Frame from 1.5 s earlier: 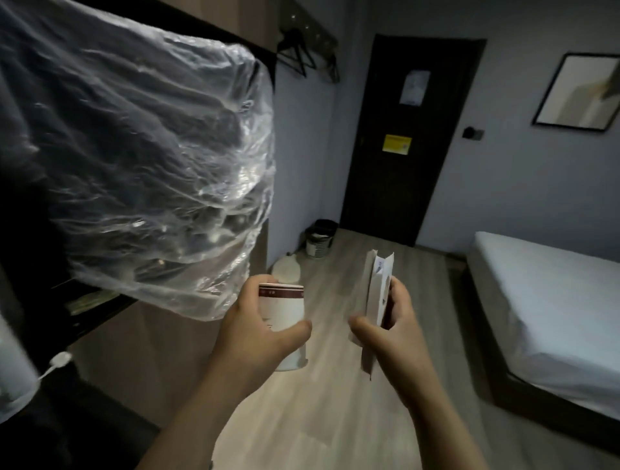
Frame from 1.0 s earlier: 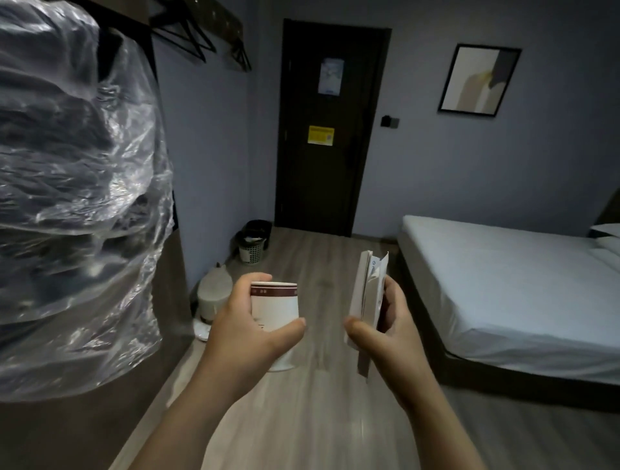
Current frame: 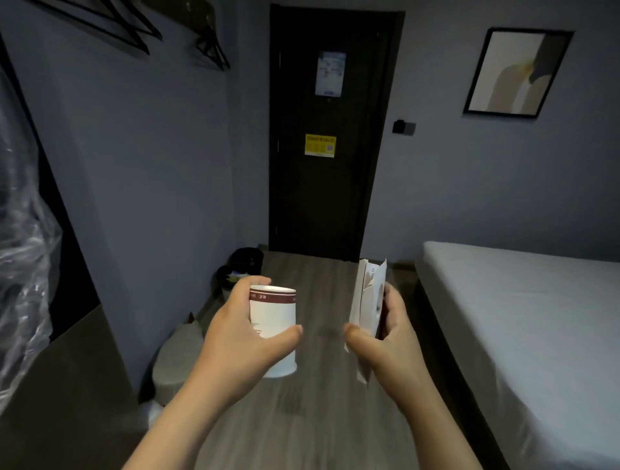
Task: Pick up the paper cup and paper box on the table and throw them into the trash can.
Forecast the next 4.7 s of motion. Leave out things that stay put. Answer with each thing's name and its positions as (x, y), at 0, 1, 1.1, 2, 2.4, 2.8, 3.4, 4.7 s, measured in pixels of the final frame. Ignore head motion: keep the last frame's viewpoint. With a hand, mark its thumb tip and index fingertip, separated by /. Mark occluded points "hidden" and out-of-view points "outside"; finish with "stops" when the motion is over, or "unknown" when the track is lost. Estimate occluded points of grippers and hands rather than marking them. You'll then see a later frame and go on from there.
white paper cup with maroon stripe: (274, 328) (223, 208) (221, 207) (228, 187) (221, 195) (224, 217) (227, 257) (227, 237)
flattened white paper box: (368, 312) (269, 201) (266, 198) (261, 185) (249, 191) (247, 212) (243, 254) (235, 235)
left hand: (299, 328)/(275, 287) (234, 207)/(223, 191) (231, 206)/(221, 191) (235, 185)/(227, 177) (226, 191)/(218, 188) (229, 214)/(220, 215) (232, 255)/(223, 257) (229, 238)/(225, 239)
right hand: (340, 329)/(371, 280) (260, 208)/(266, 187) (259, 204)/(263, 187) (254, 186)/(258, 179) (244, 193)/(248, 190) (242, 212)/(247, 213) (240, 254)/(243, 256) (241, 236)/(240, 237)

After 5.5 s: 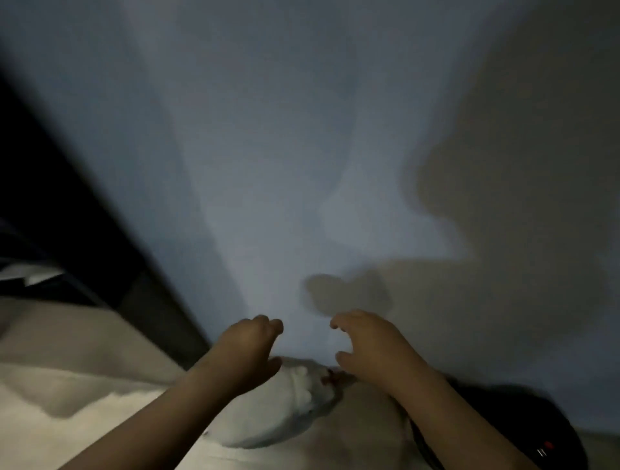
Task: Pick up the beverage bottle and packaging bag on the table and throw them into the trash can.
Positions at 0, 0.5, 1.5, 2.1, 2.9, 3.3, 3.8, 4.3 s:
left hand: (286, 353)/(285, 324) outside unknown
right hand: (332, 347)/(326, 316) outside unknown

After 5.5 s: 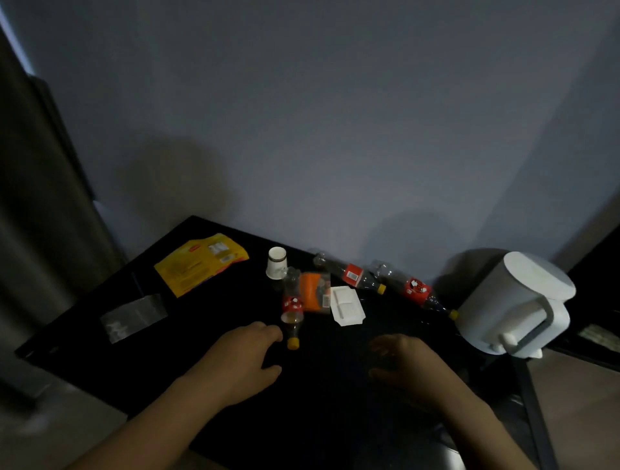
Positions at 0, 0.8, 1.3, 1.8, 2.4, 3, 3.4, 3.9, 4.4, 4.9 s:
clear plastic bottle with red label and yellow cap: (293, 306) (295, 305) (265, 321) (252, 323) (254, 324) (255, 321) (255, 323) (236, 317) (230, 321) (238, 309)
small white paper tray: (347, 305) (347, 305) (347, 305) (341, 297) (338, 311) (318, 320) (319, 320) (290, 316) (284, 318) (280, 293)
orange and clear packaging bag: (314, 292) (314, 292) (314, 292) (314, 292) (320, 292) (314, 295) (319, 292) (291, 287) (284, 291) (282, 268)
left hand: (287, 363)/(290, 332) (309, 301)/(303, 288) (282, 317)/(284, 298) (266, 317)/(271, 298) (265, 317)/(272, 298) (265, 316)/(271, 298) (265, 317)/(271, 297) (243, 312)/(253, 291) (237, 314)/(248, 285) (244, 302)/(254, 272)
right hand: (368, 371)/(362, 342) (358, 321)/(357, 313) (343, 317)/(344, 310) (317, 297)/(351, 285) (309, 301)/(348, 286) (304, 306)/(336, 294) (311, 305)/(343, 297) (288, 305)/(321, 293) (284, 313)/(318, 297) (284, 295)/(319, 284)

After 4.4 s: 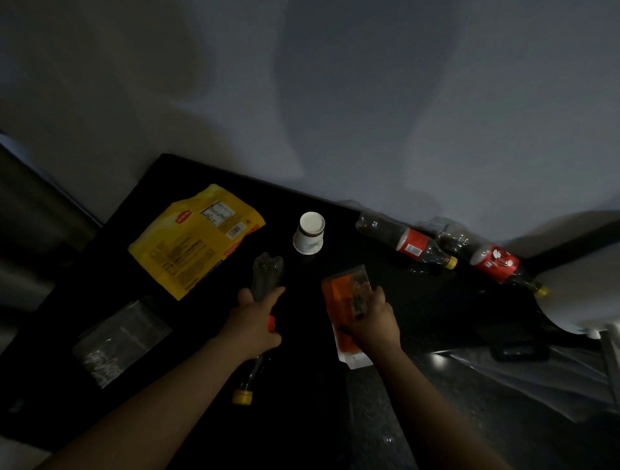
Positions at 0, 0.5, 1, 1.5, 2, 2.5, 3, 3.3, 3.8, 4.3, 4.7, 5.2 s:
clear plastic bottle with red label and yellow cap: (259, 324) (269, 311) (240, 305) (234, 308) (240, 305) (229, 306) (237, 304) (244, 302) (235, 306) stops
small white paper tray: (355, 349) (362, 338) (322, 329) (311, 307) (318, 304) (318, 304) (318, 304) (318, 304) (318, 304) (308, 315) (311, 318) (315, 321)
orange and clear packaging bag: (347, 304) (357, 289) (308, 284) (294, 288) (295, 282) (295, 282) (295, 282) (295, 282) (295, 282) (287, 280) (288, 281) (294, 280)
white paper cup with dark stripe: (309, 234) (309, 234) (309, 234) (309, 234) (309, 234) (310, 233) (320, 230) (335, 259) (323, 289) (324, 290) (324, 292) (330, 292)
left hand: (277, 334)/(282, 283) (288, 322)/(292, 269) (261, 313)/(265, 262) (254, 316)/(257, 266) (259, 314)/(262, 265) (251, 317)/(252, 264) (258, 314)/(260, 262) (265, 312)/(267, 262) (254, 317)/(258, 266) stops
right hand: (337, 317)/(376, 284) (344, 305)/(382, 273) (311, 301)/(342, 261) (314, 294)/(316, 280) (318, 276)/(332, 233) (302, 245)/(323, 214) (309, 234)/(328, 214) (322, 270)/(338, 237) (307, 316)/(330, 260) (312, 319)/(332, 256) (313, 314)/(332, 259) (310, 311)/(335, 263)

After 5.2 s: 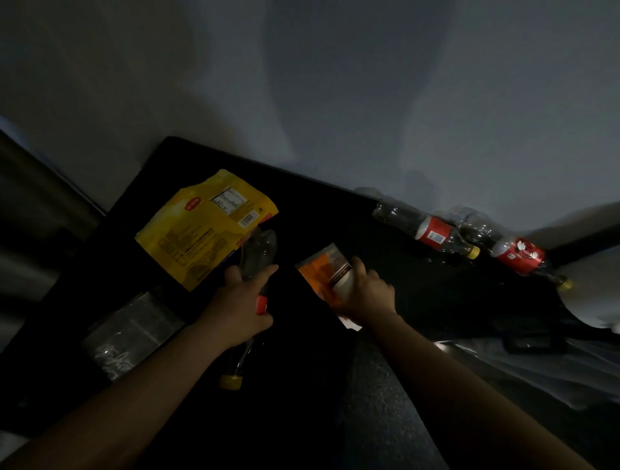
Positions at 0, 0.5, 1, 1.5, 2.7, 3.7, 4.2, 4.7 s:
clear plastic bottle with red label and yellow cap: (250, 303) (252, 306) (252, 305) (260, 296) outside hidden hidden hidden
small white paper tray: (349, 320) (353, 322) (359, 325) (365, 328) hidden hidden hidden hidden
orange and clear packaging bag: (324, 275) (325, 273) (328, 272) (355, 261) hidden hidden hidden hidden
white paper cup with dark stripe: (348, 285) (346, 286) (345, 286) (364, 283) hidden hidden hidden hidden
left hand: (270, 313)/(274, 261) (273, 317)/(276, 263) (272, 315)/(277, 263) (280, 307)/(286, 253) outside unknown
right hand: (328, 305)/(353, 255) (333, 307)/(354, 255) (331, 309)/(353, 256) (343, 304)/(372, 258) unknown

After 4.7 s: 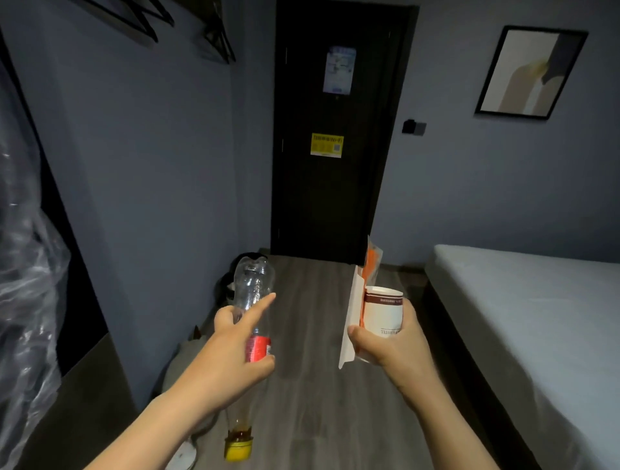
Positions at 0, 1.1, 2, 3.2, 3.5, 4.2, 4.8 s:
clear plastic bottle with red label and yellow cap: (249, 349) (260, 218) (242, 200) (236, 250) (235, 266) (234, 268) (248, 251)
small white paper tray: (352, 318) (305, 189) (272, 182) (258, 247) (254, 261) (246, 264) (251, 261)
orange and clear packaging bag: (370, 269) (310, 178) (274, 173) (249, 244) (246, 258) (242, 261) (248, 260)
white paper cup with dark stripe: (383, 315) (316, 194) (279, 182) (255, 246) (252, 259) (248, 261) (252, 258)
left hand: (274, 353)/(275, 289) (268, 223)/(268, 199) (248, 203)/(246, 189) (243, 251)/(233, 245) (242, 266)/(232, 262) (240, 267)/(232, 264) (252, 250)/(243, 249)
right hand: (349, 330)/(377, 294) (305, 206)/(315, 197) (273, 192)/(278, 190) (255, 254)/(257, 252) (251, 268)/(253, 265) (250, 268)/(250, 266) (267, 255)/(268, 254)

